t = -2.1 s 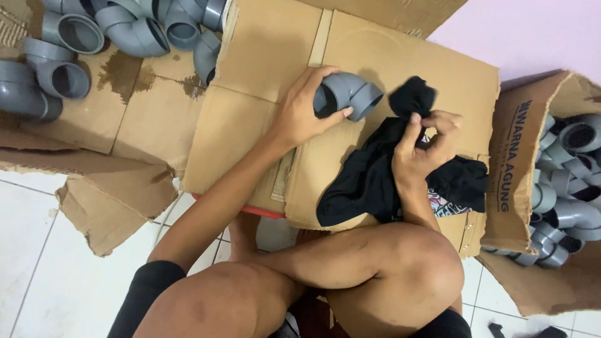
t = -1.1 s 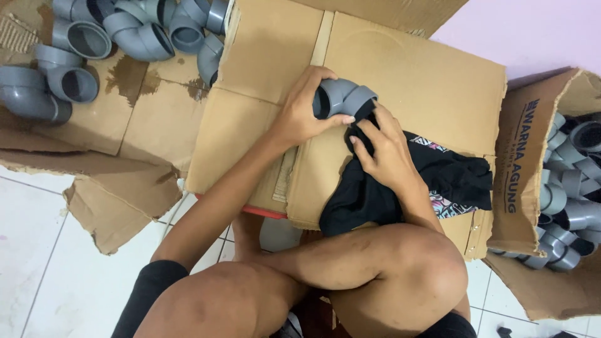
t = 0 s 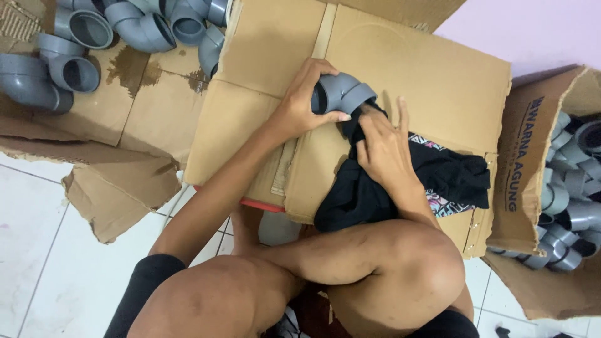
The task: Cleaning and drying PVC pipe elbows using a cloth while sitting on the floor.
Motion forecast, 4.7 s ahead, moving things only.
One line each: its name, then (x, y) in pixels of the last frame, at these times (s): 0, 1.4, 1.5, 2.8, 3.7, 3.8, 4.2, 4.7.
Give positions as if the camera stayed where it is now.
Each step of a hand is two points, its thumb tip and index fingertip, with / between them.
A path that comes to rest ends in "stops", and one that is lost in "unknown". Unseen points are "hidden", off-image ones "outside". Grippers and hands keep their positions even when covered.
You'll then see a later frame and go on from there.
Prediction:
black cloth with colorful print: (394, 180) (384, 178) (382, 179) (393, 179) stops
left hand: (350, 119)/(337, 76) (350, 121)/(337, 76) (349, 116)/(335, 75) (355, 117)/(337, 76) (350, 106)/(328, 71) (353, 117)/(337, 78) (350, 113)/(330, 76) (353, 117)/(335, 80)
right hand: (366, 142)/(361, 127) (361, 124)/(361, 102) (354, 129)/(354, 98) (359, 133)/(358, 111) (368, 130)/(363, 108) (357, 134)/(353, 111) (357, 132)/(355, 109) (358, 127)/(359, 105)

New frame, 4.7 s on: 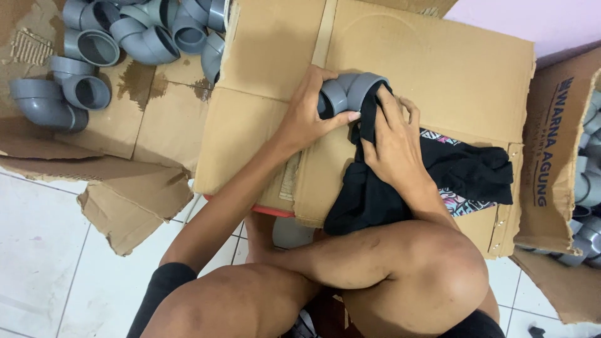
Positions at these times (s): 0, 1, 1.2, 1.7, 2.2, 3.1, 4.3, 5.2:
gray PVC pipe elbow: (351, 93) (355, 100) (352, 102) (347, 110) (347, 94) (355, 99) (364, 99) (351, 100)
left hand: (357, 116)/(337, 78) (362, 128)/(347, 84) (364, 133)/(344, 83) (361, 142)/(355, 90) (343, 114)/(339, 72) (348, 119)/(348, 81) (355, 125)/(351, 88) (357, 119)/(341, 81)
right hand: (363, 125)/(364, 102) (351, 126)/(383, 141) (352, 128)/(393, 136) (356, 127)/(375, 138) (395, 100)/(419, 94) (371, 132)/(369, 137) (394, 114)/(394, 118) (357, 125)/(358, 123)

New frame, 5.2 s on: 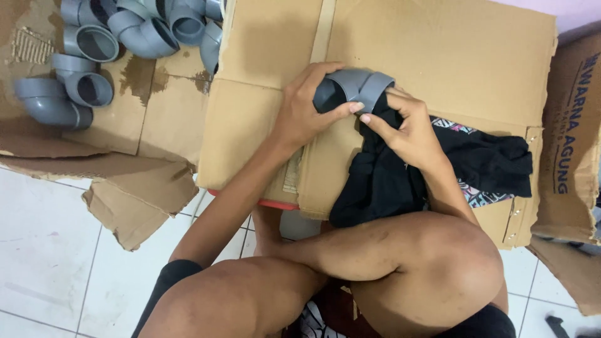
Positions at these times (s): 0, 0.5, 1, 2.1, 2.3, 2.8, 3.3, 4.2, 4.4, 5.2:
gray PVC pipe elbow: (354, 87) (356, 97) (361, 94) (353, 94) (353, 92) (367, 91) (372, 91) (366, 94) (361, 104) (365, 94)
black cloth with colorful print: (411, 172) (410, 174) (412, 175) (409, 174) (410, 169) (404, 173) (401, 172) stops
left hand: (361, 107)/(344, 67) (358, 121)/(348, 77) (362, 121)/(350, 74) (358, 118)/(344, 73) (359, 117)/(343, 71) (360, 119)/(365, 80) (367, 120)/(362, 68) (353, 110)/(353, 65) (345, 100)/(356, 75) (364, 127)/(352, 61)
right hand: (362, 114)/(362, 112) (354, 125)/(361, 124) (380, 108)/(375, 101) (348, 132)/(362, 117) (353, 121)/(358, 105) (396, 103)/(382, 97) (403, 101)/(391, 91) (394, 93)/(391, 90) (371, 122)/(365, 114) (382, 100)/(392, 115)

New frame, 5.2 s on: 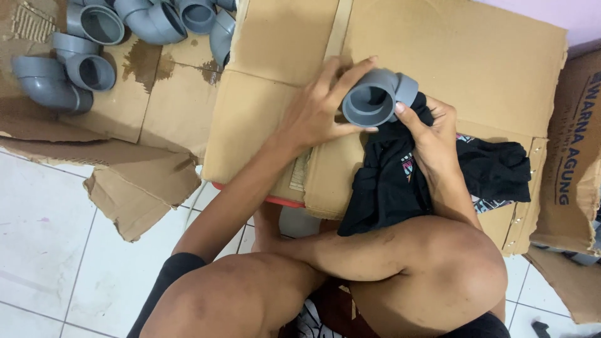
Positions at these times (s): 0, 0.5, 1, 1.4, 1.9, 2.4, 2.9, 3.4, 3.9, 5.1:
left hand: (375, 129)/(371, 62) (374, 125)/(367, 70) (375, 121)/(372, 66) (374, 125)/(376, 70) (379, 122)/(382, 75) (376, 127)/(381, 79) (374, 116)/(373, 72) (377, 121)/(373, 66) (375, 122)/(367, 65) (374, 122)/(368, 64)
right hand: (395, 103)/(405, 119) (363, 140)/(381, 111) (366, 132)/(375, 97) (375, 125)/(373, 109) (411, 106)/(405, 111) (411, 100)/(405, 84) (416, 103)/(395, 88) (439, 103)/(406, 86) (398, 113)/(401, 119) (431, 100)/(406, 79)

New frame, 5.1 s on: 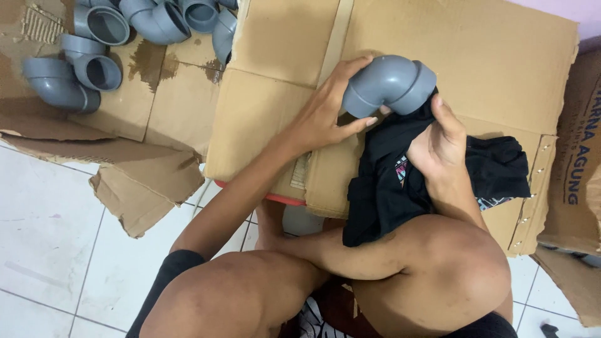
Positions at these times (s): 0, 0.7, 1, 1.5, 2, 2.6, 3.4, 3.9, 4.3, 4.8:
gray PVC pipe elbow: (389, 84) (373, 82) (377, 76) (361, 73) (361, 75) (360, 76) (366, 86) stops
black cloth with colorful print: (408, 174) (412, 167) (414, 161) (420, 178) (425, 173) (426, 176) (424, 175) (426, 175) (423, 176) (413, 175)
left hand: (377, 119)/(371, 60) (375, 114)/(346, 73) (372, 102)/(351, 77) (367, 90)/(354, 35) (377, 111)/(365, 43) (373, 112)/(364, 46) (380, 132)/(376, 54) (380, 138)/(375, 55) (381, 142)/(380, 62) (381, 145)/(376, 57)
right hand: (435, 96)/(410, 75) (401, 96)/(414, 104) (415, 89)/(422, 78) (386, 128)/(377, 111) (364, 134)/(378, 125) (366, 130)/(374, 100) (371, 131)/(375, 125) (368, 135)/(384, 136) (359, 143)/(357, 127) (390, 113)/(386, 128)

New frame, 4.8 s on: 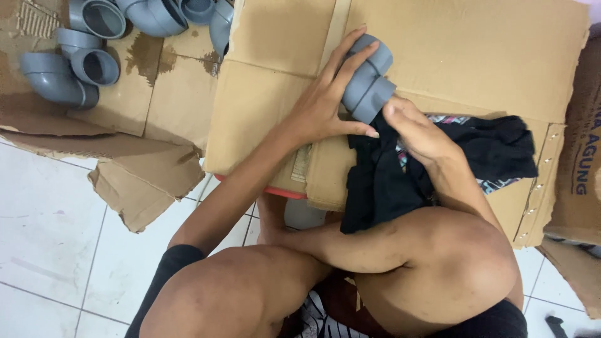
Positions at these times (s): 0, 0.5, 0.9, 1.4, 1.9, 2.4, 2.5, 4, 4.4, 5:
gray PVC pipe elbow: (368, 79) (369, 76) (364, 75) (363, 77) (364, 76) (357, 69) (357, 70) (353, 66) (352, 65) (356, 73)
black cloth with colorful print: (415, 167) (411, 171) (421, 170) (423, 170) (424, 168) (427, 170) (427, 168) (422, 167) (423, 164) (419, 160)
left hand: (382, 137)/(375, 45) (386, 134)/(374, 43) (380, 124)/(366, 42) (380, 129)/(368, 44) (377, 129)/(369, 44) (373, 123)/(360, 35) (374, 122)/(359, 34) (371, 117)/(353, 32) (371, 118)/(353, 31) (375, 126)/(359, 38)
right hand: (390, 103)/(387, 120) (404, 89)/(365, 80) (364, 124)/(374, 122) (351, 132)/(381, 113) (355, 137)/(380, 114) (353, 133)/(370, 107) (351, 129)/(374, 109) (352, 128)/(381, 108) (400, 101)/(365, 101) (393, 86)/(360, 85)

